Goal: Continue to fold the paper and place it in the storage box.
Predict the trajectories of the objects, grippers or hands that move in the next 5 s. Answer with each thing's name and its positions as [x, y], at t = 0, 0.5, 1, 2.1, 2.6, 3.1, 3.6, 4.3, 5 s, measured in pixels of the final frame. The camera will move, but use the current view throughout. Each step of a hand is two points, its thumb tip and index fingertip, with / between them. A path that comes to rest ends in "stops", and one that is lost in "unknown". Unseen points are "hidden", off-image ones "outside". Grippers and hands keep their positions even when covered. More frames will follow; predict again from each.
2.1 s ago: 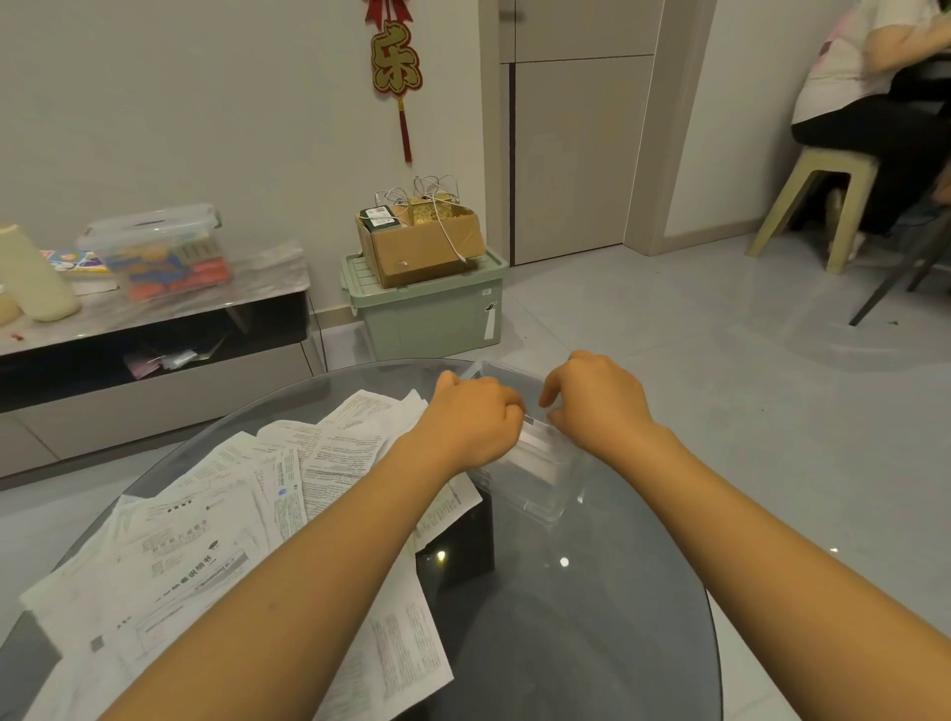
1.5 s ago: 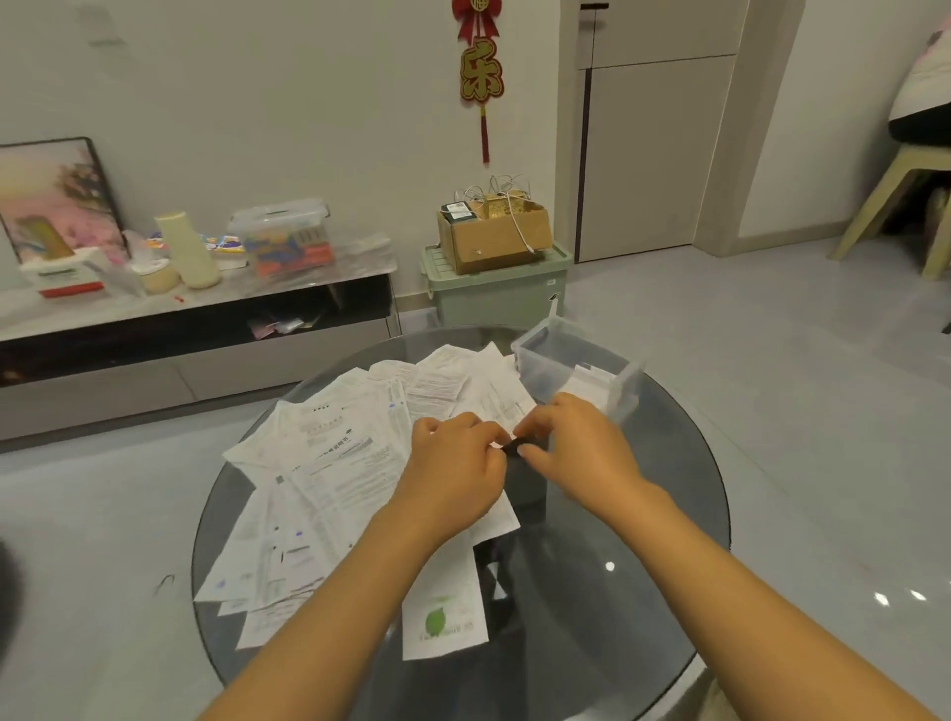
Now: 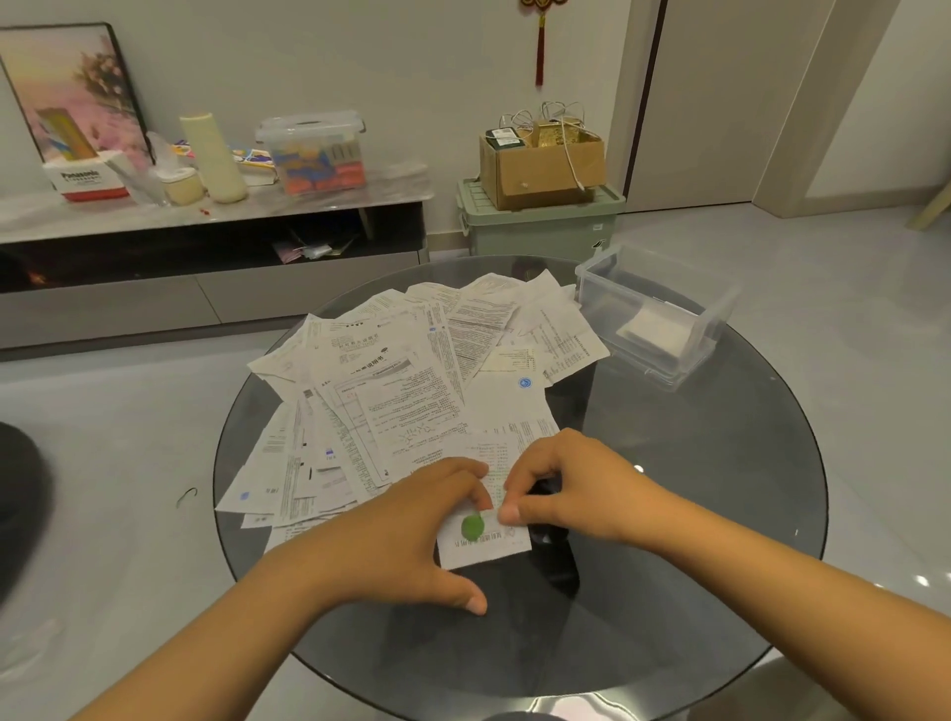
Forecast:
white leaflet with green leaf logo: [483, 523] [491, 490] [478, 481] [487, 486] [486, 492] [478, 494] [484, 489] [481, 490] [521, 398]
left hand: [495, 600]/[504, 498] [488, 484]/[492, 479] [466, 463]/[467, 417] [473, 469]/[463, 498] [470, 482]/[486, 467] [495, 498]/[495, 462] [495, 478]/[499, 444] [489, 504]/[487, 465] [515, 389]/[528, 397]
right hand: [492, 514]/[500, 513] [495, 459]/[504, 480] [487, 484]/[494, 445] [493, 469]/[529, 501] [494, 471]/[481, 457] [490, 485]/[478, 465] [483, 488]/[480, 462] [485, 489]/[474, 453] [526, 396]/[526, 402]

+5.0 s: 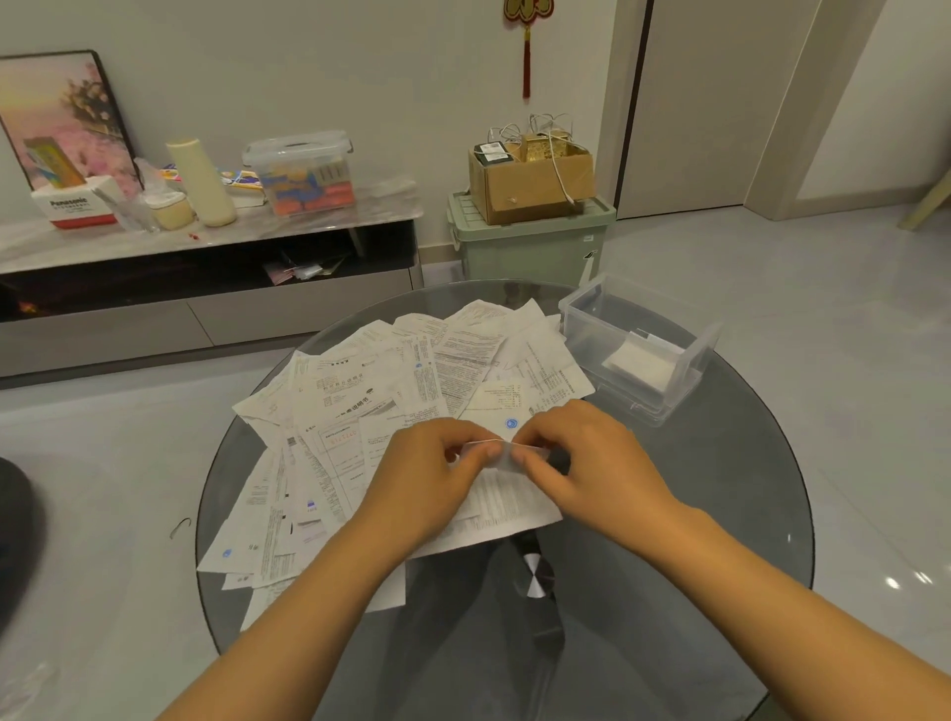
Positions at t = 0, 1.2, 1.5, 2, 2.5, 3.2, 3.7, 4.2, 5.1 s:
white leaflet with green leaf logo: [502, 452] [647, 337] [649, 343] stops
small leaflet with dense text: [398, 439] [398, 439] [398, 439] [398, 439] [398, 439] [400, 489] [422, 499] [427, 499] [438, 515]
left hand: [498, 438]/[512, 445] [631, 325]/[635, 329] [637, 339]/[628, 325] [607, 305]/[609, 305] [496, 426]/[493, 408] [431, 523]/[428, 479] [433, 501]/[418, 440] [443, 502]/[443, 466] [430, 486]/[439, 480]
right hand: [508, 446]/[509, 450] [664, 329]/[666, 324] [673, 324]/[679, 321] [613, 326]/[607, 316] [487, 438]/[484, 416] [456, 510]/[448, 503] [452, 473]/[455, 455] [451, 501]/[438, 465] [466, 502]/[455, 475]

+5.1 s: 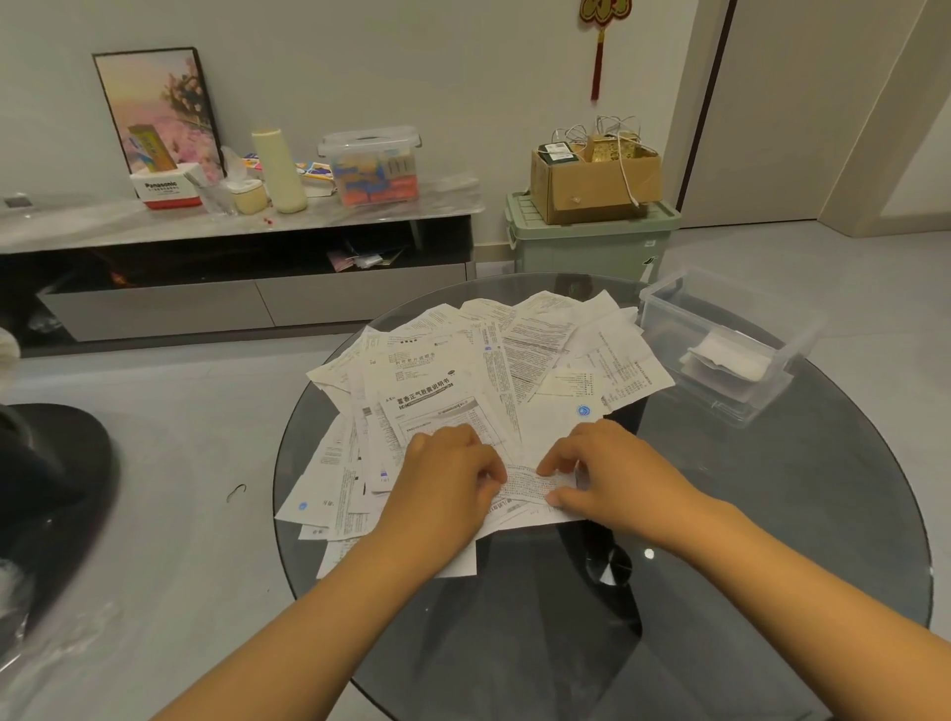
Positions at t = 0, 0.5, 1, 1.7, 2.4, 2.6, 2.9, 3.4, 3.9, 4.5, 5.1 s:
small leaflet with dense text: [523, 488] [542, 522] [535, 508] [526, 489] [632, 393] [692, 341] [761, 282] [761, 313] [750, 338] [749, 346] [749, 346]
left hand: [502, 465]/[509, 460] [526, 511]/[544, 487] [561, 533]/[543, 513] [529, 496]/[535, 450] [620, 368]/[626, 354] [678, 321]/[689, 303] [724, 281]/[736, 275] [731, 329]/[746, 334] [722, 324]/[735, 348] [719, 282]/[740, 298] [577, 403]/[595, 394]
right hand: [537, 485]/[525, 458] [555, 538]/[533, 510] [540, 489]/[538, 495] [523, 506]/[527, 456] [633, 393]/[638, 396] [693, 345]/[695, 347] [781, 279]/[779, 288] [788, 303]/[788, 303] [796, 307]/[783, 308] [791, 294]/[757, 293] [626, 412]/[609, 399]

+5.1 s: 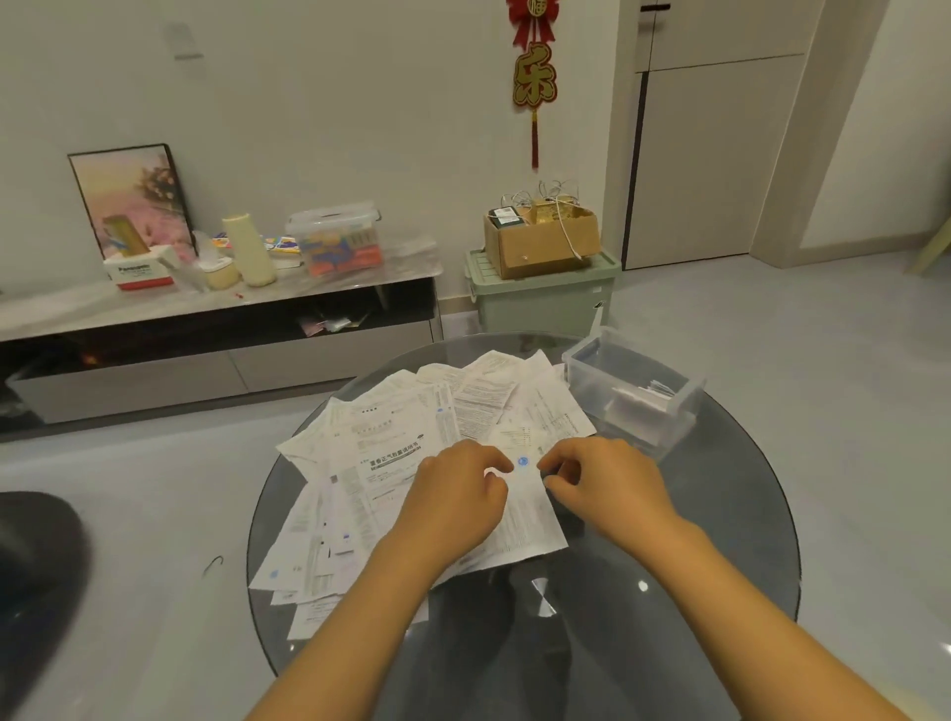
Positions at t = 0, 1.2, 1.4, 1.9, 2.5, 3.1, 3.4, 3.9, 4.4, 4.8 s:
white leaflet with red-boxed text: hidden [458, 556] [461, 558] [463, 551] [462, 536] [458, 546] [461, 549] [457, 539] [476, 561] [469, 556]
left hand: [500, 464]/[517, 453] [485, 625]/[492, 554] [484, 627]/[489, 567] [464, 585]/[483, 571] [450, 536]/[445, 473] [457, 565]/[453, 525] [443, 541]/[449, 539] [433, 528]/[439, 498] [468, 576]/[473, 548] [483, 572]/[473, 564]
right hand: [543, 466]/[532, 456] [487, 604]/[474, 564] [482, 598]/[477, 572] [483, 577]/[485, 576] [473, 480]/[491, 523] [460, 548]/[450, 512] [461, 554]/[457, 529] [478, 528]/[467, 509] [491, 571]/[467, 539] [463, 539]/[461, 532]

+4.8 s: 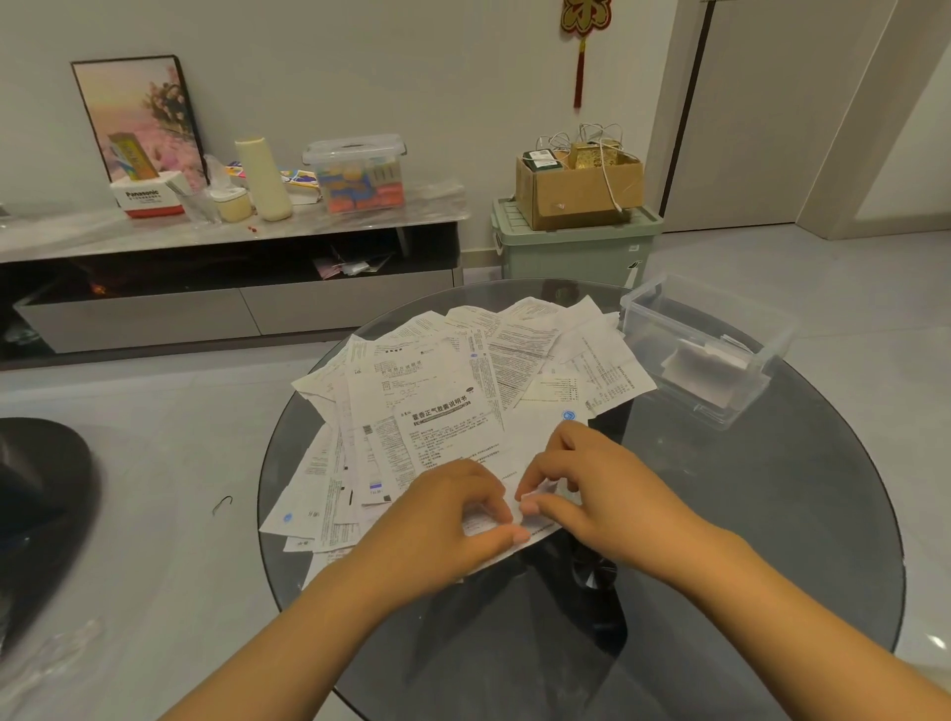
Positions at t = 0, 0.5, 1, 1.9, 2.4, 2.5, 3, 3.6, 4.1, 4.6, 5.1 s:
white leaflet with red-boxed text: [513, 511] [497, 486] [494, 494] [650, 359] [748, 304] [752, 306] [745, 333] [739, 341] stops
white leaflet with bold black title: [453, 442] [453, 442] [453, 442] [453, 442] [453, 442] [453, 442] [453, 442] [453, 442] [453, 442] [462, 452] [486, 483]
left hand: [531, 530]/[517, 521] [501, 504]/[500, 444] [499, 494]/[508, 480] [642, 331]/[657, 337] [707, 308]/[728, 315] [703, 318]/[733, 321] [714, 332]/[723, 353] [714, 301]/[727, 313] [607, 371]/[625, 360] [538, 478]/[537, 435] [529, 574]/[526, 478]
right hand: [510, 492]/[505, 484] [498, 504]/[481, 451] [507, 486]/[499, 484] [669, 351]/[657, 356] [785, 301]/[770, 304] [789, 303]/[774, 307] [788, 314]/[784, 318] [771, 298]/[755, 293] [630, 373]/[617, 359] [550, 475]/[539, 452] [537, 550]/[522, 513]

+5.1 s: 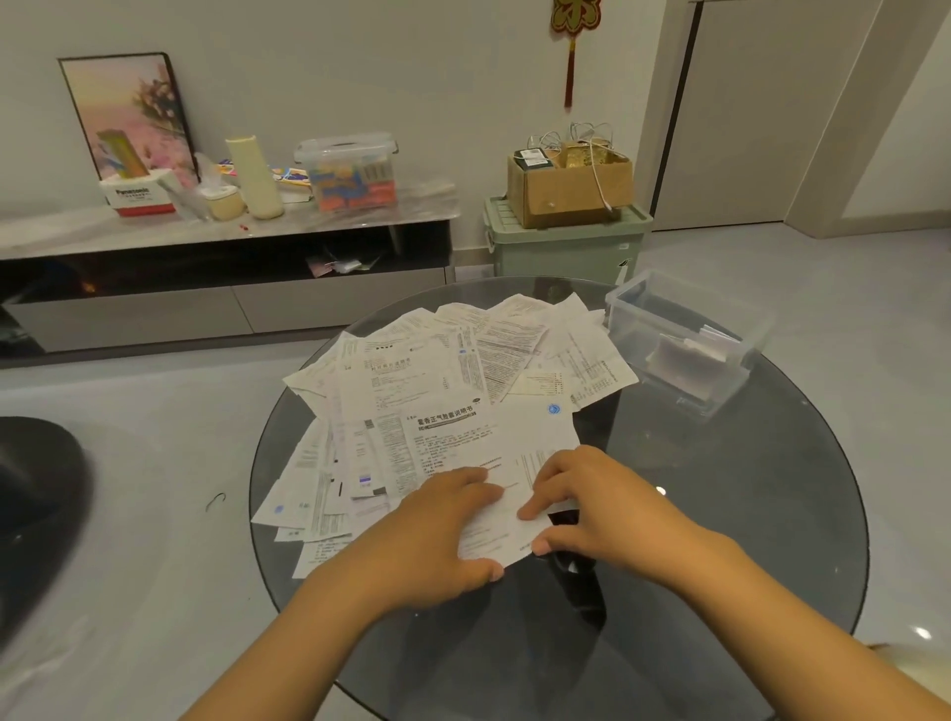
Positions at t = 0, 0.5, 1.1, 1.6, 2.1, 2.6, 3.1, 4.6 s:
white leaflet with bold black title: [473, 476] [498, 479] [495, 471] [498, 477] [493, 453] [499, 463] [519, 491] [503, 479]
large printed sheet with corner barcode: hidden [498, 560] [500, 561] [500, 561] [500, 561] [500, 561] [468, 576] [467, 582]
left hand: [511, 560]/[510, 469] [499, 509]/[508, 503] [480, 479]/[449, 381] [501, 506]/[495, 460] [474, 450]/[473, 414] [476, 452]/[480, 452] [531, 514]/[521, 452] [505, 475]/[513, 436]
right hand: [519, 537]/[506, 503] [530, 474]/[538, 490] [512, 483]/[526, 404] [499, 512]/[495, 445] [513, 442]/[509, 427] [516, 444]/[508, 413] [529, 491]/[544, 481] [515, 465]/[509, 460]

